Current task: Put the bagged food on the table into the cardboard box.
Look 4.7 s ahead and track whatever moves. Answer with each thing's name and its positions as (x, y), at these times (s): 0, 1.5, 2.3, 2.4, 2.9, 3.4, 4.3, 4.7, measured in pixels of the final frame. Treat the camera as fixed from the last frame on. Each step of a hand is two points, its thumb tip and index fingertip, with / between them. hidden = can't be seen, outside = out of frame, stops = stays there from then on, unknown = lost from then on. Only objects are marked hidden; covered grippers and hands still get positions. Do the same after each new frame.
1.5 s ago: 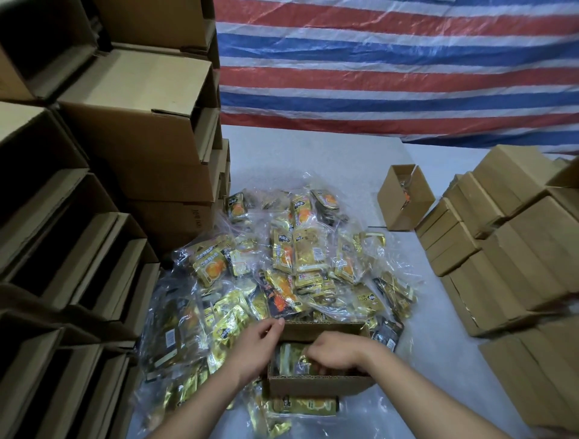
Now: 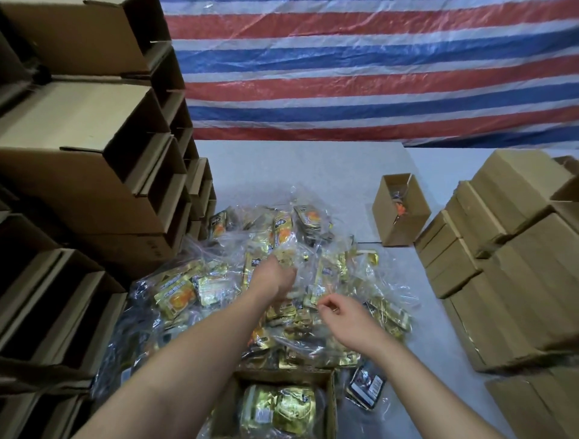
small open cardboard box: (276, 407) (276, 407) (276, 407) (271, 422) (266, 422) (269, 419) stops
clear bag of gold snack packets: (291, 264) (308, 234) (284, 336) (268, 378) (248, 409) (254, 402) (255, 412) (251, 410)
left hand: (294, 267)/(272, 257) (315, 259)/(285, 214) (239, 355)/(244, 345) (239, 358)/(249, 360) (231, 353)/(243, 376) (233, 349)/(249, 367) (232, 350)/(238, 377) (234, 349)/(240, 374)
right hand: (316, 306)/(311, 307) (309, 235)/(290, 238) (281, 343)/(272, 338) (257, 384)/(240, 370) (241, 424)/(249, 423) (251, 425)/(254, 373) (243, 403)/(233, 416) (234, 406)/(236, 428)

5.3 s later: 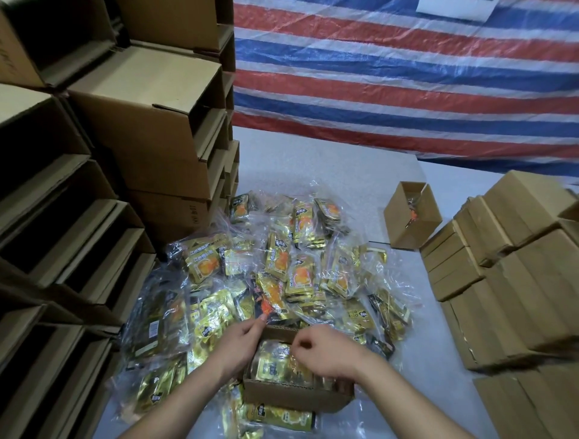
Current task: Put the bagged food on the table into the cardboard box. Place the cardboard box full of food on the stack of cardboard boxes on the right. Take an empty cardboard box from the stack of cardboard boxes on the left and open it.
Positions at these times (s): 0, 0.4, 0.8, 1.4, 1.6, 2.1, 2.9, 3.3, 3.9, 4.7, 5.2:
small open cardboard box: (299, 371) (305, 374) (341, 364) (451, 281) (463, 266) (463, 245) (457, 244) (465, 241) (459, 269) stops
clear bag of gold snack packets: (289, 367) (294, 368) (321, 356) (425, 280) (437, 269) (440, 252) (435, 247) (440, 244) (441, 253) stops
left hand: (264, 313)/(270, 340) (265, 315)/(272, 339) (296, 289)/(301, 315) (448, 287)/(405, 277) (445, 279)/(417, 272) (436, 258)/(419, 254) (434, 247)/(417, 251) (422, 268)/(410, 260) (349, 244)/(351, 253) (266, 275)/(271, 281) (199, 123)/(199, 115)
right hand: (294, 347)/(295, 360) (310, 344)/(308, 343) (337, 330)/(338, 335) (452, 286)/(447, 288) (468, 282)/(463, 281) (459, 268)/(460, 261) (445, 257)/(446, 246) (440, 254)/(440, 251) (399, 237)/(401, 250) (330, 280)/(324, 285) (254, 154)/(253, 147)

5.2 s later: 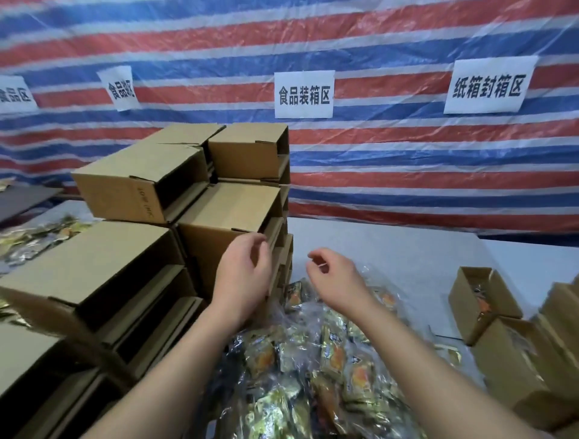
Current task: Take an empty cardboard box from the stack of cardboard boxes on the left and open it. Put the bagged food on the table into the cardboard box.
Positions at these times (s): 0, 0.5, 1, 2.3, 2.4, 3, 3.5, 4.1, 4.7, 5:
small open cardboard box: (143, 181) (140, 177) (139, 177) (369, 281) (373, 315) outside outside outside outside outside
left hand: (264, 243)/(265, 235) (194, 177)/(177, 154) (165, 182)/(158, 163) (337, 223)/(343, 218) (344, 255)/(349, 251) (347, 412)/(352, 416) outside (335, 370)/(320, 363) (343, 402)/(295, 371) (331, 404)/(317, 405)
right hand: (307, 260)/(305, 253) (233, 190)/(247, 160) (236, 193)/(250, 162) (404, 235)/(407, 245) (409, 273)/(411, 282) (415, 437)/outside outside outside outside (392, 429)/(395, 431)

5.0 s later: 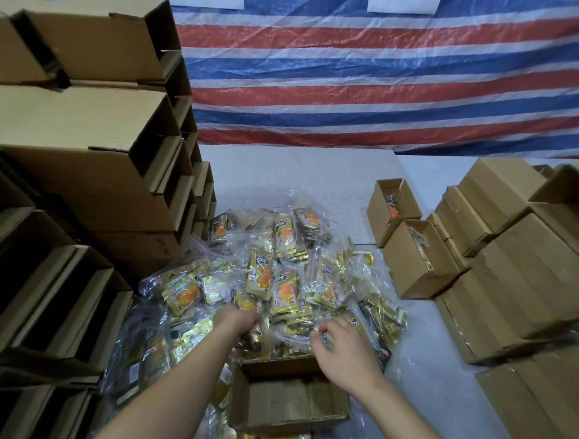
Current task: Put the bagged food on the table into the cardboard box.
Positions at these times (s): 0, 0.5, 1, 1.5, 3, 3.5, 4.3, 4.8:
small open cardboard box: (288, 394) (288, 394) (288, 394) (288, 394) (285, 401) (286, 402) (287, 406) (293, 403)
clear bag of gold and orange snack packets: (248, 315) (237, 301) (278, 264) (337, 291) (269, 391) (264, 396) (274, 395) (292, 396)
left hand: (259, 322)/(245, 325) (255, 305)/(234, 309) (294, 297)/(277, 277) (293, 298)/(286, 272) (248, 347)/(261, 367) (254, 347)/(258, 372) (257, 350)/(262, 369) (258, 349)/(263, 367)
right hand: (310, 330)/(314, 331) (291, 309)/(294, 307) (264, 272)/(281, 261) (334, 270)/(313, 274) (280, 417)/(267, 377) (262, 401)/(264, 418) (286, 393)/(298, 393) (283, 324)/(283, 336)

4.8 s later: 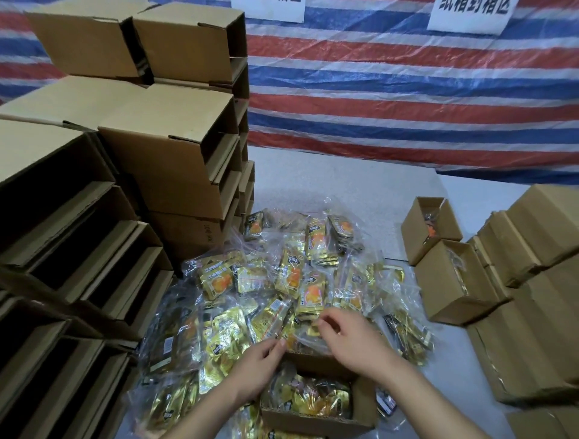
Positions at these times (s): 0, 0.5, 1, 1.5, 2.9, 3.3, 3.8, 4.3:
small open cardboard box: (318, 396) (320, 393) (323, 369) stops
clear bag of gold and orange snack packets: (289, 272) (289, 272) (300, 254) (298, 260) (340, 202) (338, 236) (344, 275) (374, 300)
left hand: (285, 342)/(288, 360) (289, 295)/(292, 304) (306, 264)/(284, 248) (296, 277)/(279, 262) (336, 240)/(325, 196) (333, 199)/(325, 155) (352, 192)/(345, 217) (337, 212)/(348, 201)
right hand: (314, 321)/(313, 332) (319, 334)/(327, 351) (344, 298)/(342, 301) (358, 296)/(359, 287) (321, 218)/(319, 213) (339, 229)/(309, 233) (348, 223)/(309, 224) (359, 276)/(331, 263)

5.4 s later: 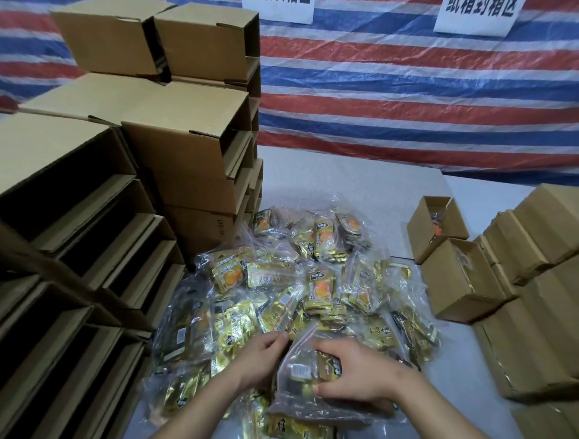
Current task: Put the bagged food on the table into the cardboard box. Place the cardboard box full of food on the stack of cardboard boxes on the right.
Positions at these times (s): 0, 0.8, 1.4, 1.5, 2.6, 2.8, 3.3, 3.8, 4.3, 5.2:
small open cardboard box: (326, 394) (326, 385) (327, 384) (327, 384) (328, 385) (326, 384) (330, 385) (391, 379) (472, 363) (493, 337)
clear bag of gold and orange snack packets: (321, 373) (298, 377) (300, 375) (301, 375) (311, 379) (309, 376) (323, 380) (378, 378) (462, 361) (487, 337)
left hand: (288, 330)/(297, 348) (287, 329)/(295, 353) (287, 331)/(291, 354) (286, 331)/(289, 356) (287, 331)/(295, 351) (287, 329)/(297, 349) (288, 330)/(300, 343) (352, 319)/(353, 314) (465, 342)/(438, 338) (486, 330)/(471, 333)
right hand: (310, 389)/(292, 346) (309, 396)/(296, 373) (288, 374)/(288, 387) (287, 378)/(284, 387) (297, 366)/(307, 381) (302, 361)/(308, 376) (338, 355)/(327, 347) (390, 349)/(392, 356) (492, 357)/(489, 352) (517, 349)/(518, 340)

